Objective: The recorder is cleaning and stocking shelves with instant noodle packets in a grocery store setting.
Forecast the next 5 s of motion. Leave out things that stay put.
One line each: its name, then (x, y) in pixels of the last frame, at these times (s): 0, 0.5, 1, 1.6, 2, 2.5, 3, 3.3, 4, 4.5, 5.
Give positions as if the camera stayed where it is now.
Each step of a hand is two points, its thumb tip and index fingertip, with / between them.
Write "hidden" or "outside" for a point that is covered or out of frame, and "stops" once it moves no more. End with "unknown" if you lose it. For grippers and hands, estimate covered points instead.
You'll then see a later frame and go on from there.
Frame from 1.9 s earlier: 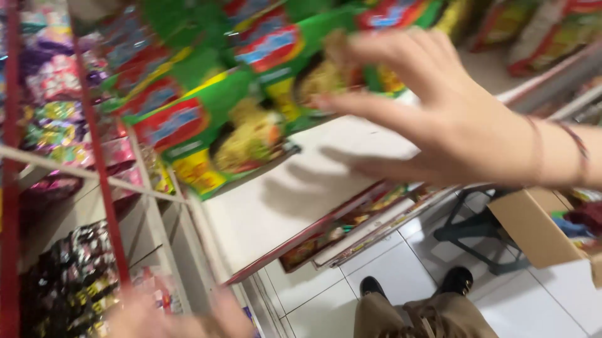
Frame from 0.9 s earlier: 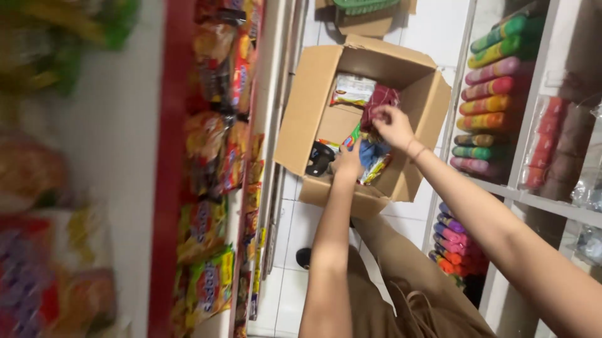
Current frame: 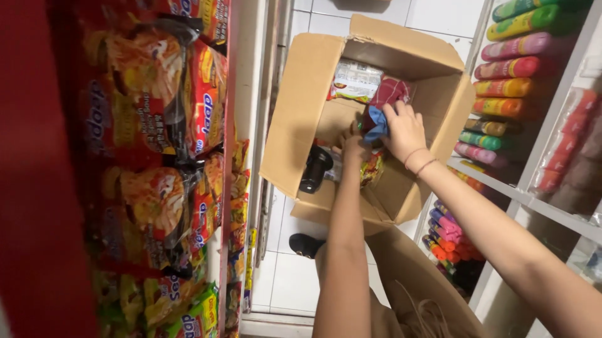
green Indomie noodle packet: (358, 126) (372, 134) (375, 326) outside hidden outside hidden hidden hidden hidden hidden
blue cloth: (376, 123) (380, 99) (381, 124) stops
left hand: (373, 141)/(355, 120) (377, 139)/(363, 129) (358, 305)/(338, 254) outside outside outside unknown
right hand: (384, 137)/(385, 112) (383, 152)/(376, 108) (411, 256)/(394, 228) outside unknown

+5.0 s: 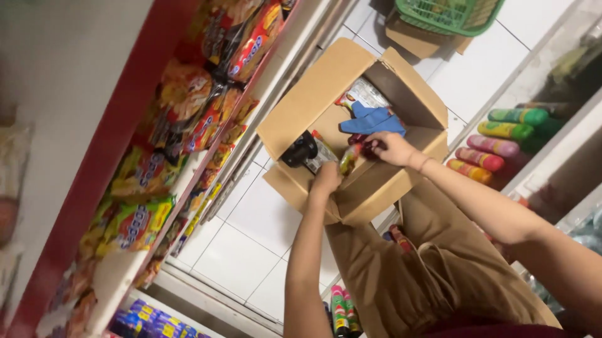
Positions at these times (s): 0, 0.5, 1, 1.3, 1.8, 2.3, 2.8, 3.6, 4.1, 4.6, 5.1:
yellow-green noodle packet with red edges: (350, 159) (333, 231) outside outside outside hidden hidden hidden hidden hidden hidden
yellow-green noodle packet with red edges: (321, 154) (321, 154) (321, 154) (321, 154) (321, 154) (321, 154) (321, 154) (321, 154) (321, 154) (321, 154) (335, 148)
left hand: (336, 174)/(335, 171) (362, 225)/(351, 223) outside/(273, 296) outside/(261, 315) outside outside unknown
right hand: (376, 150)/(367, 142) (369, 194)/(357, 171) (351, 248)/(332, 219) (328, 239)/(315, 227) (313, 226)/(305, 225) outside unknown

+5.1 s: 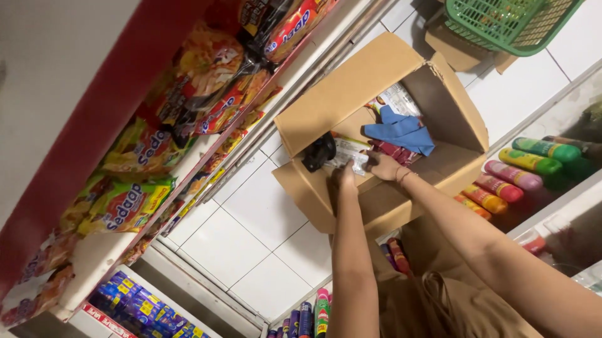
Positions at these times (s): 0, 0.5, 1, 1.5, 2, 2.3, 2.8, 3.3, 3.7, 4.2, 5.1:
yellow-green noodle packet with red edges: (350, 156) (356, 154) (368, 173) (396, 265) outside outside outside outside outside outside outside
blue cloth: (400, 131) (404, 131) (408, 166) (337, 272) outside outside outside outside outside outside outside
left hand: (352, 160)/(343, 168) (352, 157)/(360, 162) (374, 200)/(354, 183) outside/(304, 311) outside outside outside outside outside outside outside
right hand: (364, 168)/(365, 152) (396, 136)/(387, 119) (410, 158)/(399, 156) (419, 265)/(389, 235) outside outside outside outside outside outside outside

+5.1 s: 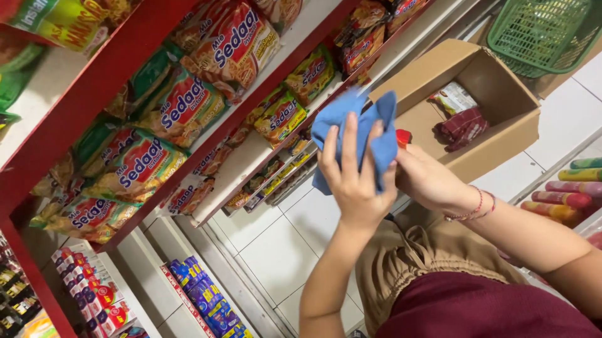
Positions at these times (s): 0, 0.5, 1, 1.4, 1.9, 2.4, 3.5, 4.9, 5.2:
yellow-green noodle packet with red edges: (401, 141) (405, 128) (440, 129) (511, 77) (572, 97) (556, 127) (497, 91) (497, 91) (511, 146)
blue cloth: (356, 136) (390, 189) (400, 143) (414, 143) (391, 150) (396, 157) stops
maroon cloth: (462, 129) (462, 129) (462, 129) (462, 129) (462, 129) (445, 129) (540, 77) (541, 104) (489, 62)
left hand: (393, 163)/(378, 130) (397, 206)/(403, 193) (413, 172)/(414, 130) (413, 143)/(420, 118) (402, 154)/(401, 140) (438, 157)/(421, 141) (538, 123)/(542, 105) (559, 134)/(555, 102) (486, 77)/(482, 70)
right hand: (393, 146)/(371, 149) (457, 91)/(409, 85) (433, 134)/(423, 112) (537, 60)/(516, 49) (598, 83)/(576, 83) (579, 114)/(560, 117) (554, 100)/(521, 93) (542, 95)/(500, 95) (519, 125)/(491, 136)

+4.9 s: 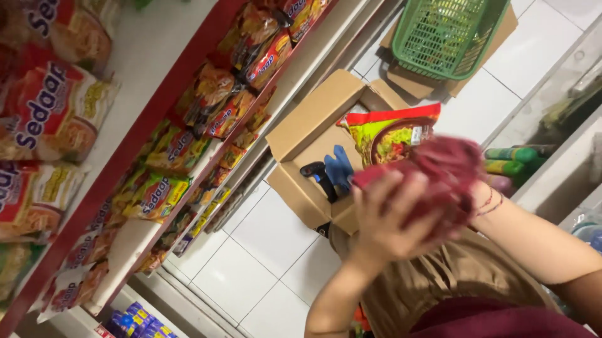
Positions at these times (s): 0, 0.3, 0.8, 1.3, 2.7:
yellow-green noodle packet with red edges: (395, 139) (428, 178) (434, 150) (407, 133) (420, 125)
maroon cloth: (428, 186) (378, 112) (372, 118) stops
black barcode scanner: (318, 177) (318, 177) (318, 177) (317, 165) (361, 173)
left hand: (453, 216)/(441, 186) (379, 129)/(375, 117) (365, 143)/(357, 139) (335, 169)/(309, 170) (358, 205)/(355, 187)
right hand: (440, 146)/(400, 141) (433, 155)/(408, 166) (437, 129)/(408, 137) (414, 122)/(404, 116) (418, 128)/(415, 108)

